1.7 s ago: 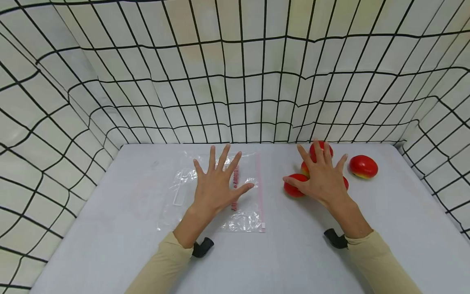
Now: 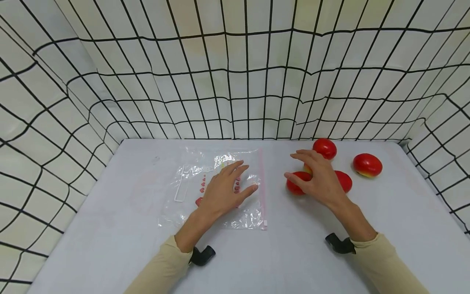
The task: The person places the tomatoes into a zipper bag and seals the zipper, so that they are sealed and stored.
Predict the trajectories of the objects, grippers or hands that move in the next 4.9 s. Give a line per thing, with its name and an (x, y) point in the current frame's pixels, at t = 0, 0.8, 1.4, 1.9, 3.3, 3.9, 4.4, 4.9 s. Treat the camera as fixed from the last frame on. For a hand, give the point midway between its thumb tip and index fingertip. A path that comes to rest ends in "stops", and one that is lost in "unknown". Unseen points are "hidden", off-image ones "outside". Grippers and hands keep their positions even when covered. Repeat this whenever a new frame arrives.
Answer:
left hand: (243, 176) (243, 185) (242, 189) (242, 193) (236, 190) stops
right hand: (280, 166) (268, 174) (262, 182) (260, 185) (253, 193) (252, 192) (248, 192) (246, 193)

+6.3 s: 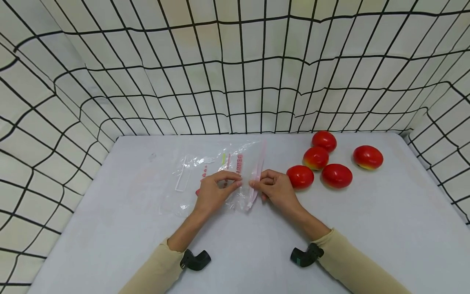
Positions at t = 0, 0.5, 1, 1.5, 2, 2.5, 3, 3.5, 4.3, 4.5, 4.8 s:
left hand: (233, 181) (228, 179) (221, 180) (218, 180) (217, 171) (222, 172) (221, 175) (224, 170) (223, 171) stops
right hand: (244, 183) (244, 183) (246, 182) (248, 170) (246, 175) (247, 178) (247, 179) (244, 183) (239, 183) stops

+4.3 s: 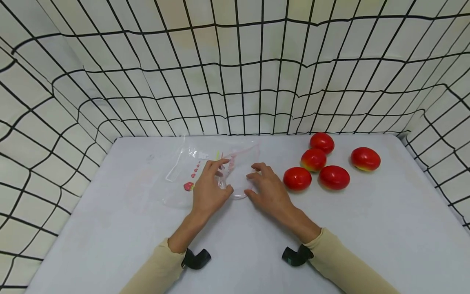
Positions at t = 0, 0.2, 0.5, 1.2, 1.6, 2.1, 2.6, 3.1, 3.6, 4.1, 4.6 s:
right hand: (237, 185) (236, 185) (237, 186) (236, 184) (236, 185) (237, 185) (238, 186) (238, 185) (242, 180) (254, 170) (267, 166)

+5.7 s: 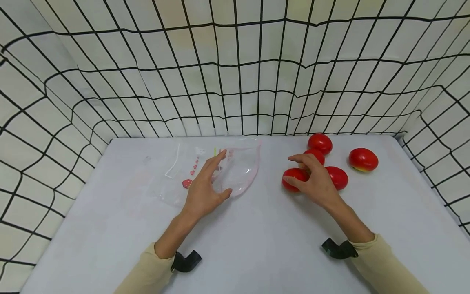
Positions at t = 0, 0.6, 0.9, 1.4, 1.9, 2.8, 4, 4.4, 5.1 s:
red tomato: (296, 180) (295, 179) (291, 182) (288, 183) (286, 181) (278, 172) (265, 172) (262, 172) (258, 171)
right hand: (278, 169) (280, 173) (279, 177) (277, 183) (277, 182) (272, 174) (258, 174) (257, 175) (253, 174)

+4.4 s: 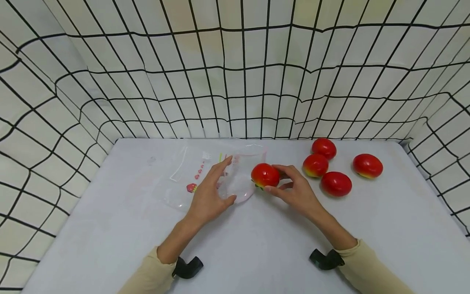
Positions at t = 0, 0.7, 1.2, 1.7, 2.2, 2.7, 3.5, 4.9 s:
red tomato: (265, 176) (261, 174) (257, 176) (253, 173) (249, 173) (246, 174) (242, 172) (241, 175)
right hand: (260, 178) (256, 177) (253, 177) (249, 175) (245, 175) (241, 176) (237, 174) (272, 168)

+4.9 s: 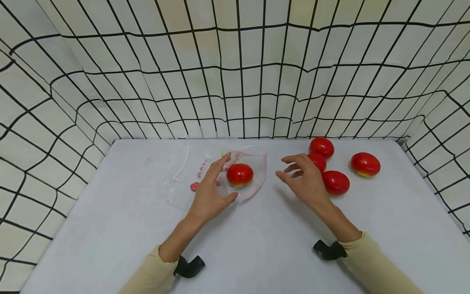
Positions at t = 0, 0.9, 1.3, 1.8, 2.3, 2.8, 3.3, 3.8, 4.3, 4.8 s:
right hand: (270, 168) (292, 163) (300, 163) (310, 163) (317, 164) (323, 165) (324, 171) (320, 177) stops

